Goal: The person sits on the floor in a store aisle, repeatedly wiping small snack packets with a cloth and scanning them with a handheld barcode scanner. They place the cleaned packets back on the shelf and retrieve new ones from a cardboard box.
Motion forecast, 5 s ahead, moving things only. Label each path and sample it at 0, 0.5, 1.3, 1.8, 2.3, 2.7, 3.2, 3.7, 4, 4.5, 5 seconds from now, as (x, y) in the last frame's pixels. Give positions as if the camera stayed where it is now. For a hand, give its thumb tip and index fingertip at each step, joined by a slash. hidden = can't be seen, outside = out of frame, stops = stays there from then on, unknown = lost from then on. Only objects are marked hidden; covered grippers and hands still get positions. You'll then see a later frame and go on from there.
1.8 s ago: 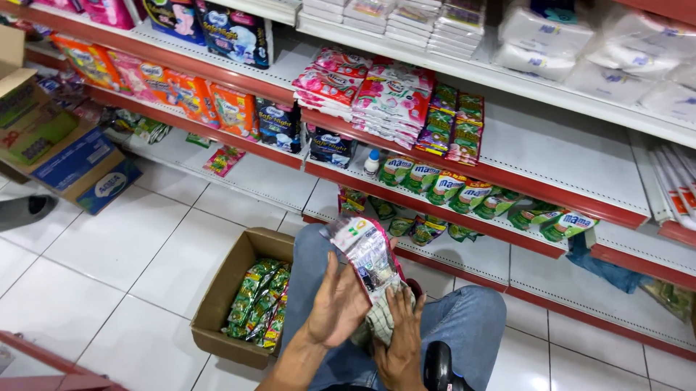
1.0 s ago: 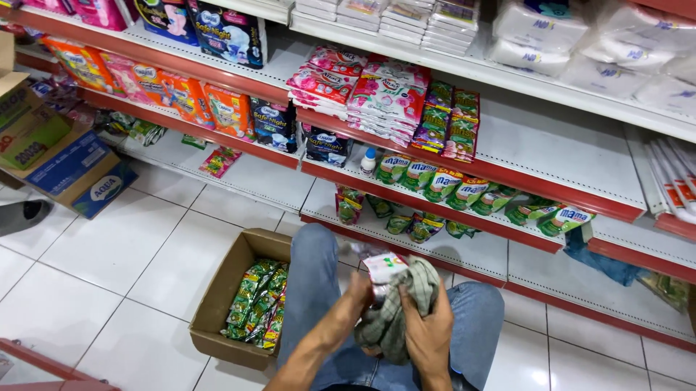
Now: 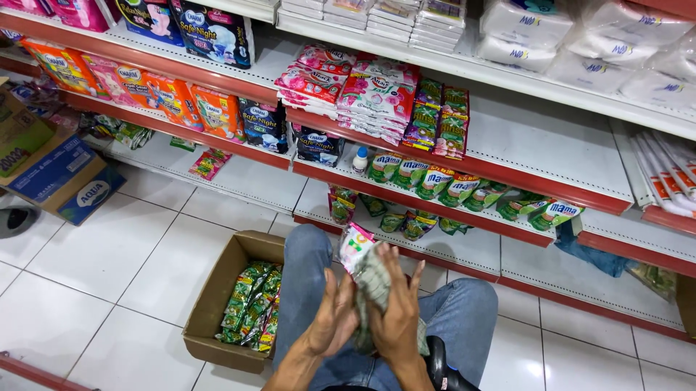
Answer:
pink and silver sachet strip: (357, 250) (355, 249) (363, 257) (379, 249) (376, 254) (367, 253) (369, 253) (387, 264) (383, 256) (374, 257) (379, 268)
green checked cloth: (376, 291) (373, 290) (388, 306) (389, 319) (382, 320) (395, 306) (403, 304) (417, 291) (373, 305) (371, 310) (400, 312)
left hand: (323, 269)/(372, 255) (322, 271)/(370, 256) (299, 252)/(363, 240) (338, 273)/(394, 257) (323, 278)/(385, 256) (290, 262)/(377, 237) (281, 254)/(376, 232) (331, 272)/(397, 258) (325, 272)/(380, 256) (310, 267)/(373, 246) (307, 261)/(373, 249)
right hand: (361, 295)/(378, 256) (364, 296)/(379, 256) (385, 297)/(400, 269) (373, 317)/(403, 279) (374, 318)/(396, 280) (380, 309)/(409, 272) (396, 300)/(412, 266) (404, 290)/(433, 259) (356, 309)/(385, 264) (358, 314)/(384, 272) (400, 302)/(408, 288)

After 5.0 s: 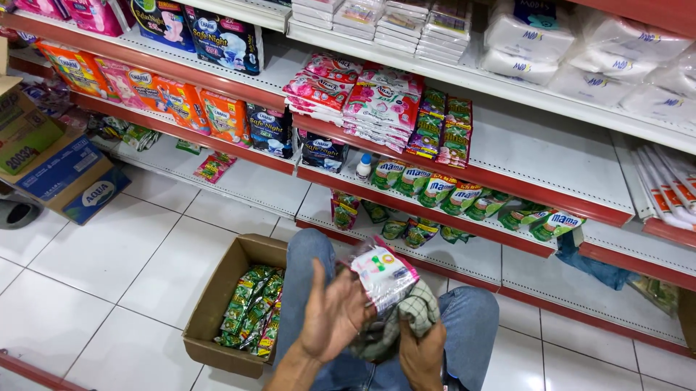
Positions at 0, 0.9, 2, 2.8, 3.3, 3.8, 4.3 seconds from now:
pink and silver sachet strip: (383, 274) (376, 263) (376, 289) (398, 291) (397, 294) (397, 292) (386, 252)
green checked cloth: (402, 319) (372, 315) (615, 341) (507, 337) stops
left hand: (313, 264)/(378, 254) (314, 264)/(377, 254) (357, 277)/(369, 272) (375, 282)/(382, 277) (382, 304)/(396, 312) (392, 289)/(395, 295) (369, 252)/(387, 260)
right hand: (402, 309)/(411, 295) (373, 322)/(381, 280) (597, 325)/(634, 317) (425, 325)/(419, 323) (424, 288)/(426, 278) (440, 295)/(441, 275) outside/(454, 366)

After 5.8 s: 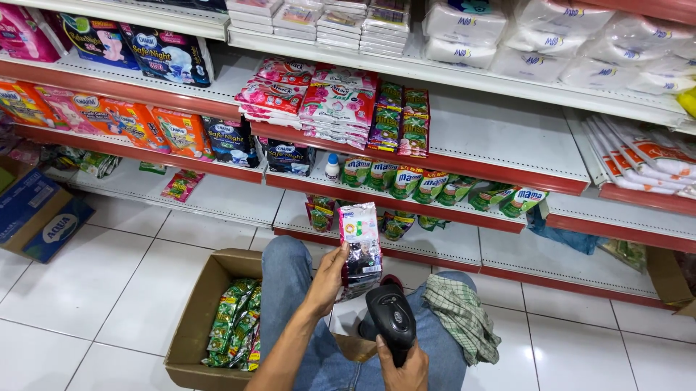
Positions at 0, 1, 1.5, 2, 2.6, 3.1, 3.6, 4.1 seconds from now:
pink and silver sachet strip: (360, 245) (379, 281) (357, 261) (357, 263) (357, 266) (361, 269) (377, 279) (356, 268)
black handheld barcode scanner: (390, 315) (430, 284) (414, 314) (390, 324) (390, 325) (422, 310) (430, 281) (393, 324)
left hand: (345, 245)/(365, 251) (348, 258)/(379, 263) (338, 245)/(357, 239) (340, 246)/(358, 243) (340, 247)/(358, 244) (340, 251)/(362, 246) (353, 272)/(375, 275) (335, 245)/(354, 241)
right hand: (380, 340)/(394, 324) (392, 299)/(403, 290) (397, 335)/(397, 333) (376, 350)/(384, 337) (377, 350)/(385, 335) (382, 328)/(397, 325) (391, 297)/(401, 288) (381, 348)/(384, 340)

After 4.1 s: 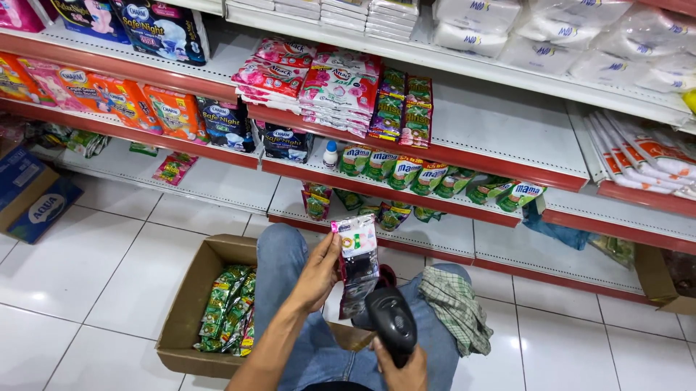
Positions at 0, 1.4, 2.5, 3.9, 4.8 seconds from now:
black handheld barcode scanner: (391, 317) (409, 303) (389, 325) (401, 320) (405, 307)
right hand: (379, 341)/(381, 332) (382, 324)/(392, 323) (378, 352)/(391, 330) (377, 339)/(387, 327) (391, 325)/(388, 323)

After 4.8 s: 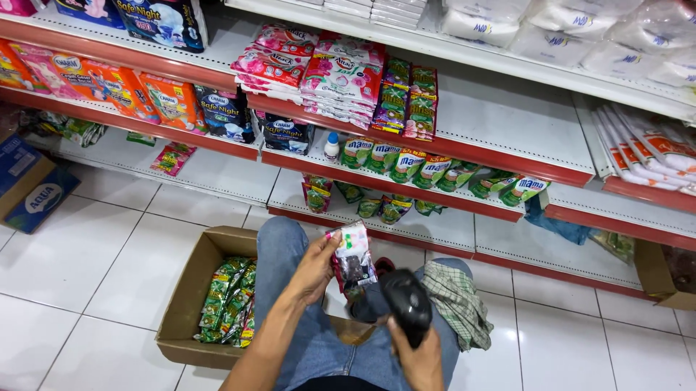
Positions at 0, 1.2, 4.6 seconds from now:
pink and silver sachet strip: (352, 257) (359, 263) (362, 274)
black handheld barcode scanner: (406, 301) (393, 320) (431, 335)
left hand: (338, 233)/(356, 235) (348, 240)/(365, 243) (343, 247)/(360, 254)
right hand: (391, 319)/(388, 317) (384, 346)/(390, 330) outside/(462, 321)

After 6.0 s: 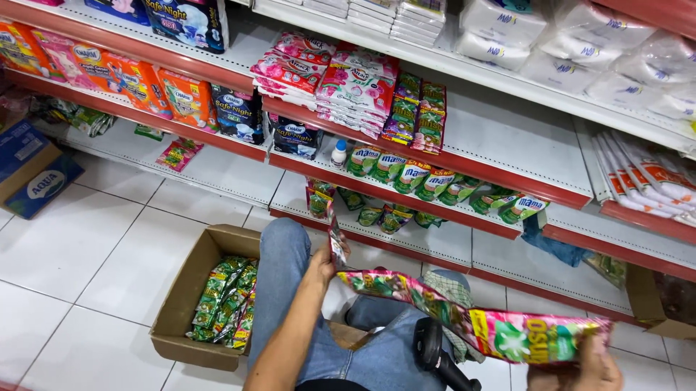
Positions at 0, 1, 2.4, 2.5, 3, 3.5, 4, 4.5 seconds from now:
pink and green Rinso sachet strip: (478, 326) (383, 215) (366, 260) (366, 259) (383, 261) (399, 269) (396, 274) (394, 260)
left hand: (334, 230)/(340, 230) (352, 212)/(351, 202) (343, 229)/(382, 226) (356, 233)/(386, 228) (387, 255)/(395, 252) (401, 287)/(404, 260) (384, 259)/(402, 247) (391, 249)/(392, 239)
right hand: (587, 330)/(574, 319) (397, 215)/(396, 211) (379, 267)/(385, 251) (378, 266)/(385, 252) (387, 269)/(390, 256) (407, 277)/(408, 258) (408, 265)/(408, 254) (402, 255)/(423, 248)

